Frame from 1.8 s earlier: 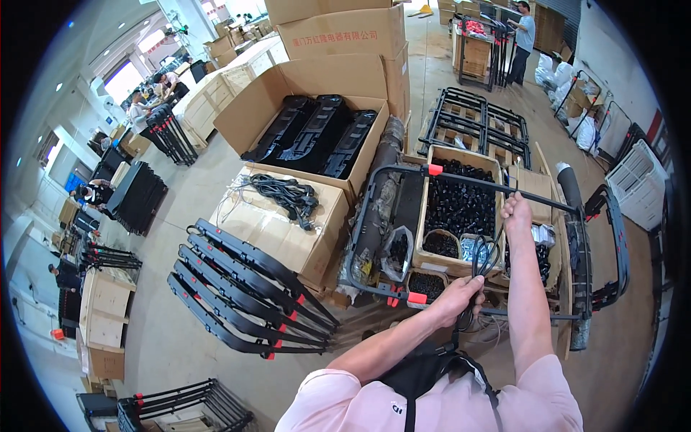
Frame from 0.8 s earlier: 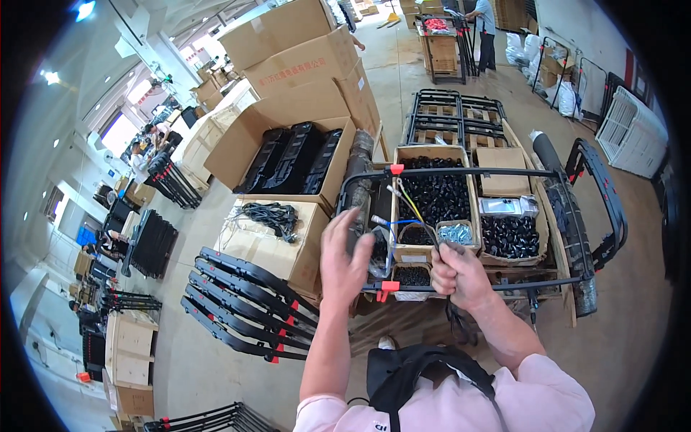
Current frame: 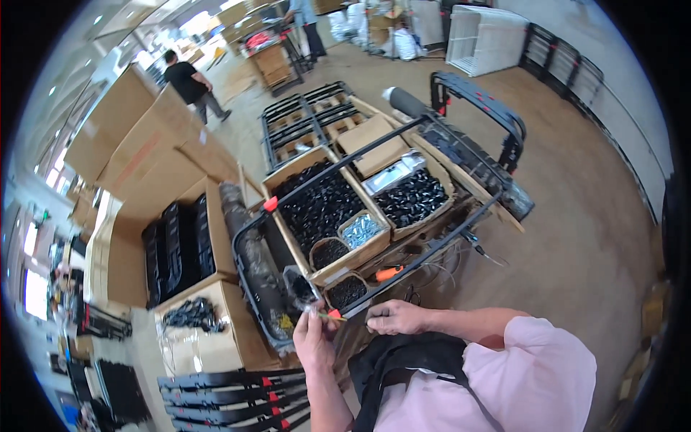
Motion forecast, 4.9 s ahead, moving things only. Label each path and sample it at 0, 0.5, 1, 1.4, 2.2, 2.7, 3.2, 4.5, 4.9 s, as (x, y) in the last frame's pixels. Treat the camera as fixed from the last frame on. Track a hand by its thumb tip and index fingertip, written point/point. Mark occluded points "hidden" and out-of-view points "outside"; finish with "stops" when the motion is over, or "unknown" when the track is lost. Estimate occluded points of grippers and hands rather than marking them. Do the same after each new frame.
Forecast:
black power cord with colored wire ends: (352, 321) (359, 352) (354, 349) (338, 352) (331, 351) (329, 354) (321, 346) (310, 330) (299, 317)
left hand: (313, 311)/(322, 304) (335, 339)/(344, 337) (330, 339)/(338, 337) (311, 342)/(319, 340) (309, 341)/(318, 340) (312, 341)/(319, 342) (322, 365)/(325, 363) (324, 363)/(331, 360) (313, 345)/(319, 345)
right hand: (369, 324)/(371, 331) (376, 353)/(375, 351) (367, 351)/(367, 350) (349, 351)/(350, 350) (342, 352)/(349, 353) (337, 355)/(341, 352) (326, 349)/(330, 354) (289, 286)/(292, 292) (287, 291)/(291, 294)

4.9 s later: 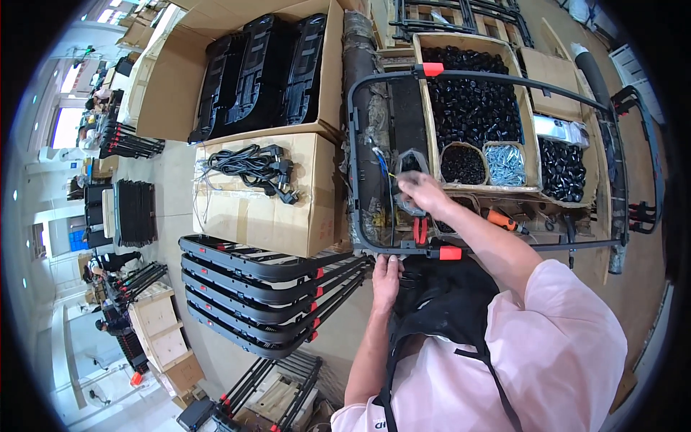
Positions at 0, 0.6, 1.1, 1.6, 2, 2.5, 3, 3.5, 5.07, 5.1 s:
black power cord with colored wire ends: (392, 216) (386, 219) (393, 214) (393, 211) (394, 209) (397, 210) (401, 216) (400, 218) (388, 252) (388, 252)
small black cord clip: hidden hidden hidden hidden hidden (418, 200) (416, 256) (400, 251) (383, 263) (383, 263)
right hand: (397, 183)/(395, 184) (374, 200)/(381, 200) (416, 188)/(419, 187) (417, 185)/(420, 183) (413, 183)/(414, 178) (418, 210)/(419, 203) (419, 256)/(416, 256) (403, 250)/(398, 248) (387, 272)/(381, 266) (387, 272)/(382, 266)

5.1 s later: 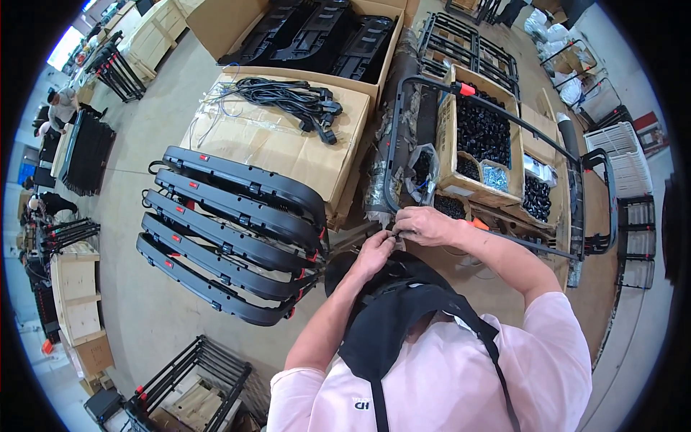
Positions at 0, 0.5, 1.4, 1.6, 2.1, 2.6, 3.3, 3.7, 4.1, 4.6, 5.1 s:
black power cord with colored wire ends: (402, 221) (401, 223) (393, 224) (401, 224) (398, 219) (390, 210) (401, 182) (418, 184) stops
red-handled pliers: hidden hidden (399, 246) (413, 264) (407, 260) (406, 259) (411, 248) (404, 245) (400, 243) (403, 241) (403, 238)
left hand: (394, 238)/(398, 240) (393, 240)/(397, 241) (396, 245)/(399, 247) (398, 241)/(401, 244) (399, 240)/(401, 247) (392, 238)/(391, 239) (408, 197)/(394, 191) (416, 195)/(404, 193) (418, 193)/(404, 192) stops
right hand: (403, 238)/(398, 232) (400, 240)/(398, 232) (407, 256)/(411, 253) (415, 278)/(420, 267) (420, 279)/(424, 250) (420, 278)/(424, 243) (414, 273)/(423, 238) (400, 266)/(418, 236) (393, 263)/(418, 240) stops

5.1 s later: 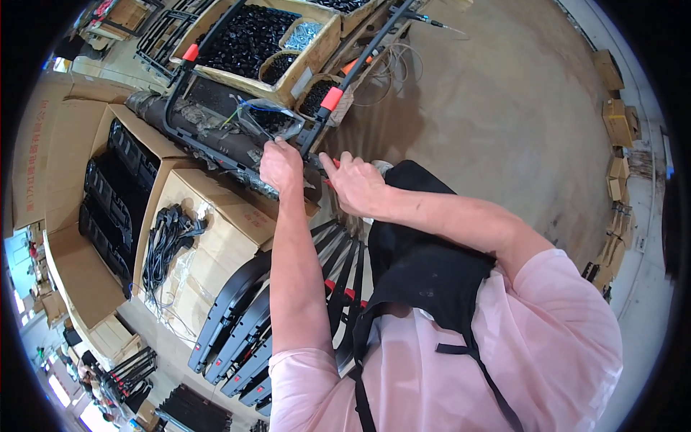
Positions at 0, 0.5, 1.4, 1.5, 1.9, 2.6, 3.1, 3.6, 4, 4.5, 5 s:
red-handled pliers: (327, 170) (339, 171) (317, 137) stops
black vented plastic cover: (110, 199) (110, 199) (110, 199) (110, 199) (110, 199) (88, 200) (206, 124) (228, 133) (225, 131) (211, 131) (211, 131)
left hand: (278, 138)/(277, 151) (280, 138)/(279, 151) (284, 143)/(286, 157) (285, 147)/(287, 162) (202, 149)/(199, 156) (106, 215)/(102, 222) (249, 167)/(251, 173) (281, 175)/(261, 182) (269, 179)/(250, 185) (321, 110)/(315, 101) (331, 125)/(326, 117)
right hand: (345, 190)/(329, 155) (350, 190)/(326, 171) (331, 150)/(334, 147) (327, 158)/(328, 159) (350, 160)/(350, 163) (356, 103)/(348, 104) (217, 117)/(223, 117) (247, 129)/(248, 130) (251, 116)/(253, 114) (384, 45)/(384, 58) (359, 89)/(360, 95)

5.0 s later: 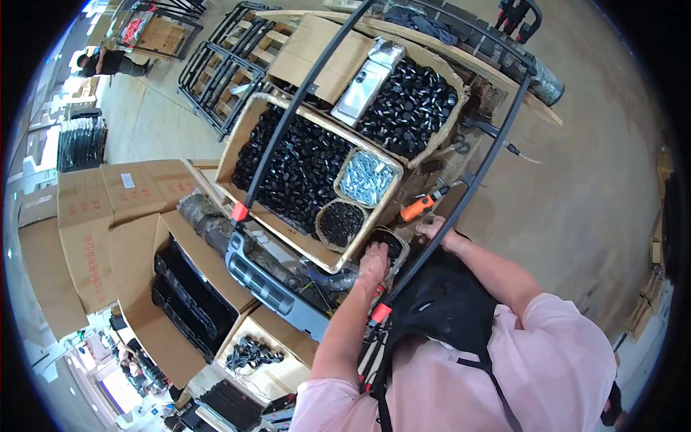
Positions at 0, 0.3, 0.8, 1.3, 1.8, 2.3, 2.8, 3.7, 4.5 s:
black vented plastic cover: (275, 294) (275, 294) (275, 294) (275, 294) (275, 294) (275, 294) (275, 294) (275, 294) (288, 307)
orange pneumatic screwdriver: (419, 206) (420, 204) (432, 191) (483, 238) (438, 276) (395, 263) (389, 277) (321, 316) (254, 329)
handful of small black screws: hidden (383, 253) (380, 252) (380, 247) (373, 249) (364, 270) (374, 283) (341, 298) hidden
left hand: (387, 261)/(384, 250) (384, 254)/(386, 252) (382, 238)/(387, 242) (370, 236)/(379, 236) (356, 241)/(366, 235) (350, 269)/(353, 260) (354, 280)/(360, 272) (320, 294)/(327, 287) (292, 325)/(291, 317)
right hand: (417, 228)/(418, 229) (398, 211)/(402, 215) (422, 195)/(425, 198) (465, 242)/(465, 222) (419, 279)/(408, 247) (389, 272)/(368, 239) (389, 282)/(366, 256) (331, 318)/(307, 299) (264, 334)/(247, 318)

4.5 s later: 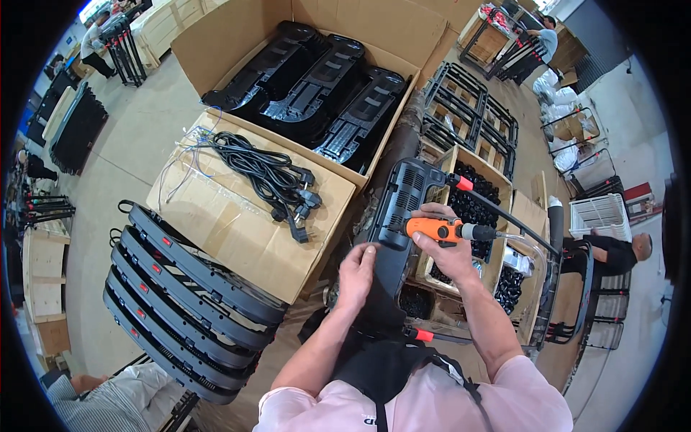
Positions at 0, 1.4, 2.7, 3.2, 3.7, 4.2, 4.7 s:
orange pneumatic screwdriver: (436, 229) (433, 227) (410, 222) (472, 255) (480, 310) (466, 345) (457, 352)
handful of small black screws: hidden hidden hidden (376, 285) (408, 319) (399, 347) (396, 342)
left hand: (374, 250)/(376, 244) (375, 249)/(369, 235) (376, 247)/(368, 234) (369, 273)/(378, 269) (410, 304)/(414, 302) (393, 325)/(402, 332) (394, 318)/(403, 325)
right hand: (416, 237)/(424, 210) (412, 236)/(418, 208) (391, 235)/(393, 213) (460, 262)/(466, 231) (473, 316)/(478, 290) (453, 354)/(457, 330) (442, 360)/(450, 338)

